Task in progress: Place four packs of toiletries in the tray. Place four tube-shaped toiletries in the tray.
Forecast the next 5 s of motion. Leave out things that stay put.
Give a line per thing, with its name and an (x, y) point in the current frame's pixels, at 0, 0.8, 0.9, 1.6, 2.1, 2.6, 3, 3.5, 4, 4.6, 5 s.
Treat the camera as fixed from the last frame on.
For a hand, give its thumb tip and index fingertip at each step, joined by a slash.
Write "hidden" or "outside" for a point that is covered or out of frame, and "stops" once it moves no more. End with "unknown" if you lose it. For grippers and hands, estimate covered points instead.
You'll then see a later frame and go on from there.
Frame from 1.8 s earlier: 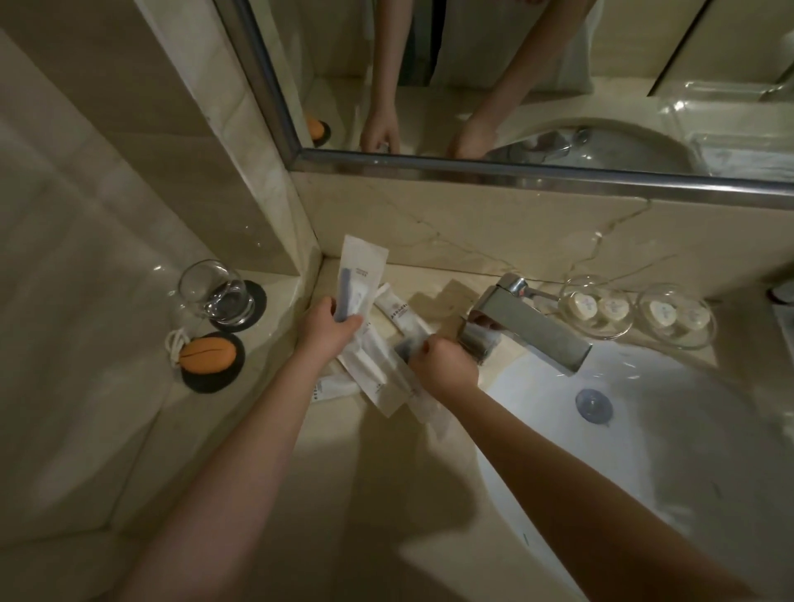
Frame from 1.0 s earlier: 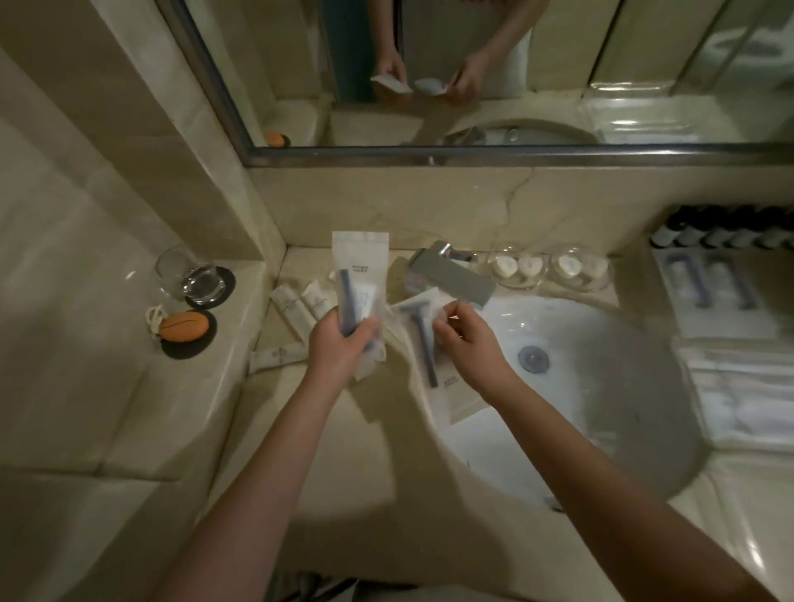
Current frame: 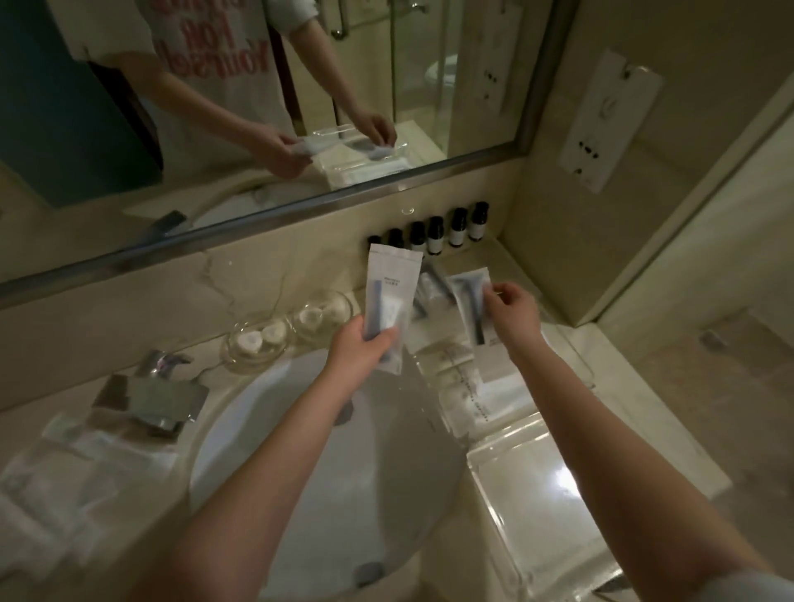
frosted razor kit pack: (391, 304) (396, 281) (399, 281) (473, 304) (510, 271) (502, 269) stops
frosted razor kit pack: (481, 323) (471, 283) stops
long white toiletry sachet: (109, 446) (109, 446) (109, 446) (109, 446) (109, 446) (109, 446) (109, 446) (109, 446) (109, 446) (126, 435) (135, 437)
long white toiletry sachet: (25, 528) (25, 528) (25, 528) (25, 528) (25, 528) (25, 528) (25, 528) (25, 528) (25, 528) (25, 528) (8, 521)
left hand: (395, 328)/(388, 323) (398, 298)/(393, 295) (400, 298)/(397, 296) (458, 304)/(445, 281) (444, 314)/(436, 289) (441, 324)/(437, 295) (432, 319)/(425, 290) (328, 409)/(315, 374) (141, 529)/(124, 496) (7, 535)/outside (24, 502)/(1, 538)
right hand: (487, 285)/(482, 290) (479, 257)/(473, 255) (479, 257)/(476, 255) (492, 305)/(491, 301) (518, 279)/(523, 284) (515, 282)/(528, 279) (503, 296)/(518, 281) (386, 402)/(393, 375) (191, 513)/(192, 467) (75, 498)/(81, 448) (94, 465)/(98, 442)

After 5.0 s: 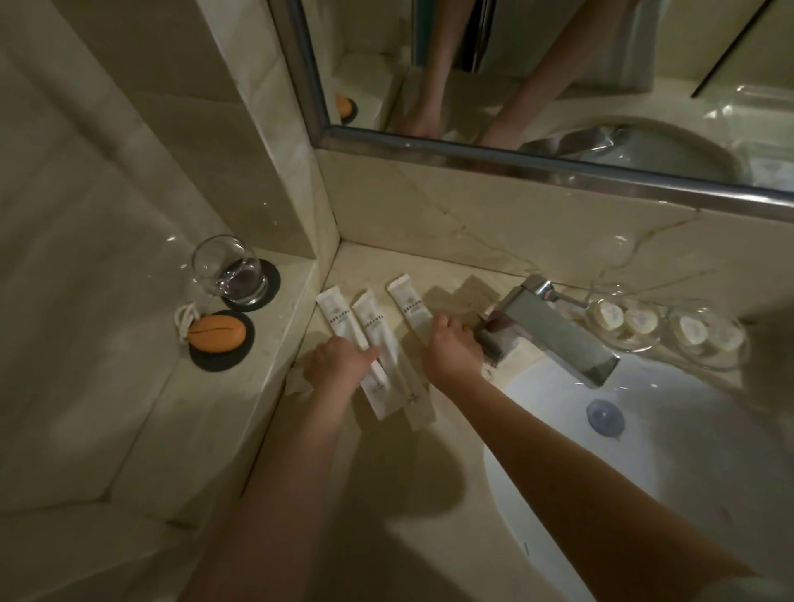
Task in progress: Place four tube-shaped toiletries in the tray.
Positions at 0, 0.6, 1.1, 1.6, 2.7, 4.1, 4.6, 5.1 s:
long white toiletry sachet: (426, 325) (437, 328) (582, 426) outside outside stops
long white toiletry sachet: (357, 348) (360, 340) (486, 420) (698, 513) (787, 562) outside outside outside
left hand: (379, 343)/(347, 356) (374, 342)/(365, 333) (522, 440)/(508, 420) (785, 576)/(766, 557) outside outside outside outside
right hand: (433, 347)/(438, 327) (440, 344)/(445, 346) (604, 448)/(632, 493) outside outside outside outside outside

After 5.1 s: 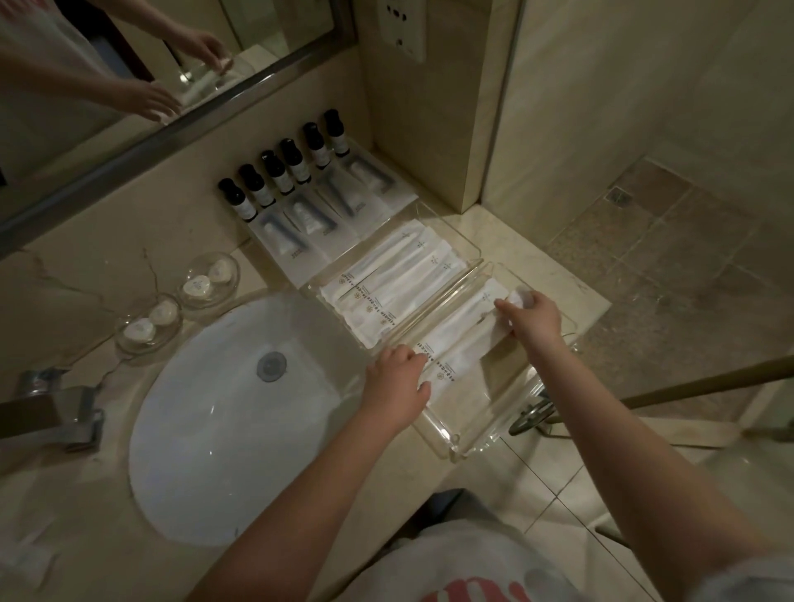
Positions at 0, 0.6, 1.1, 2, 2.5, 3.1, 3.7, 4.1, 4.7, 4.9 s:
long white toiletry sachet: (22, 556) (22, 556) (22, 556) (22, 556) outside outside (66, 457) (245, 371) (372, 338) (394, 306)
long white toiletry sachet: outside outside outside outside (20, 578) (29, 554) (91, 513) (150, 395) (279, 323) (291, 324)
left hand: (427, 376)/(425, 355) (428, 384)/(439, 357) (369, 367)/(372, 348) outside outside outside (48, 538)/(42, 537) (134, 417)/(124, 419) (292, 325)/(292, 332) (308, 320)/(310, 331)
right hand: (494, 298)/(518, 295) (479, 345)/(482, 314) (427, 355)/(431, 322) (64, 547)/(66, 519) outside/(11, 532) outside (95, 491)/(96, 481) (275, 412)/(277, 401) (418, 345)/(424, 330) (440, 317)/(453, 307)

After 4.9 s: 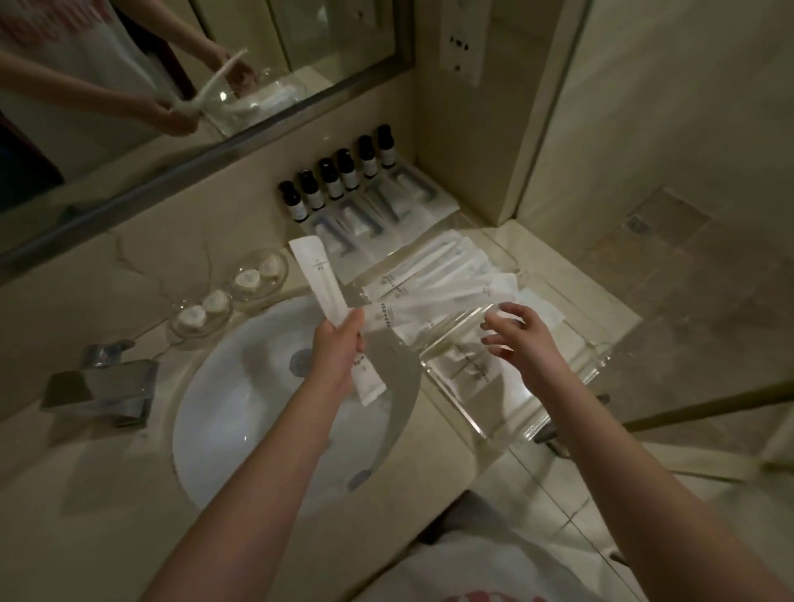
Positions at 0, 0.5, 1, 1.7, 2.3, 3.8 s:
long white toiletry sachet: (440, 304) (540, 346) (517, 368) (524, 370) stops
long white toiletry sachet: (337, 318) (435, 332) (436, 326) (506, 332) (541, 382) (529, 394)
left hand: (361, 312)/(363, 321) (449, 339)/(450, 343) (452, 338)/(453, 343) (484, 365)/(481, 371) (492, 401)/(516, 370) (483, 396)/(492, 360)
right hand: (484, 316)/(494, 309) (545, 328)/(545, 333) (527, 357)/(566, 345) (545, 282)/(539, 288) (568, 340)/(592, 339) (513, 397)/(520, 334)

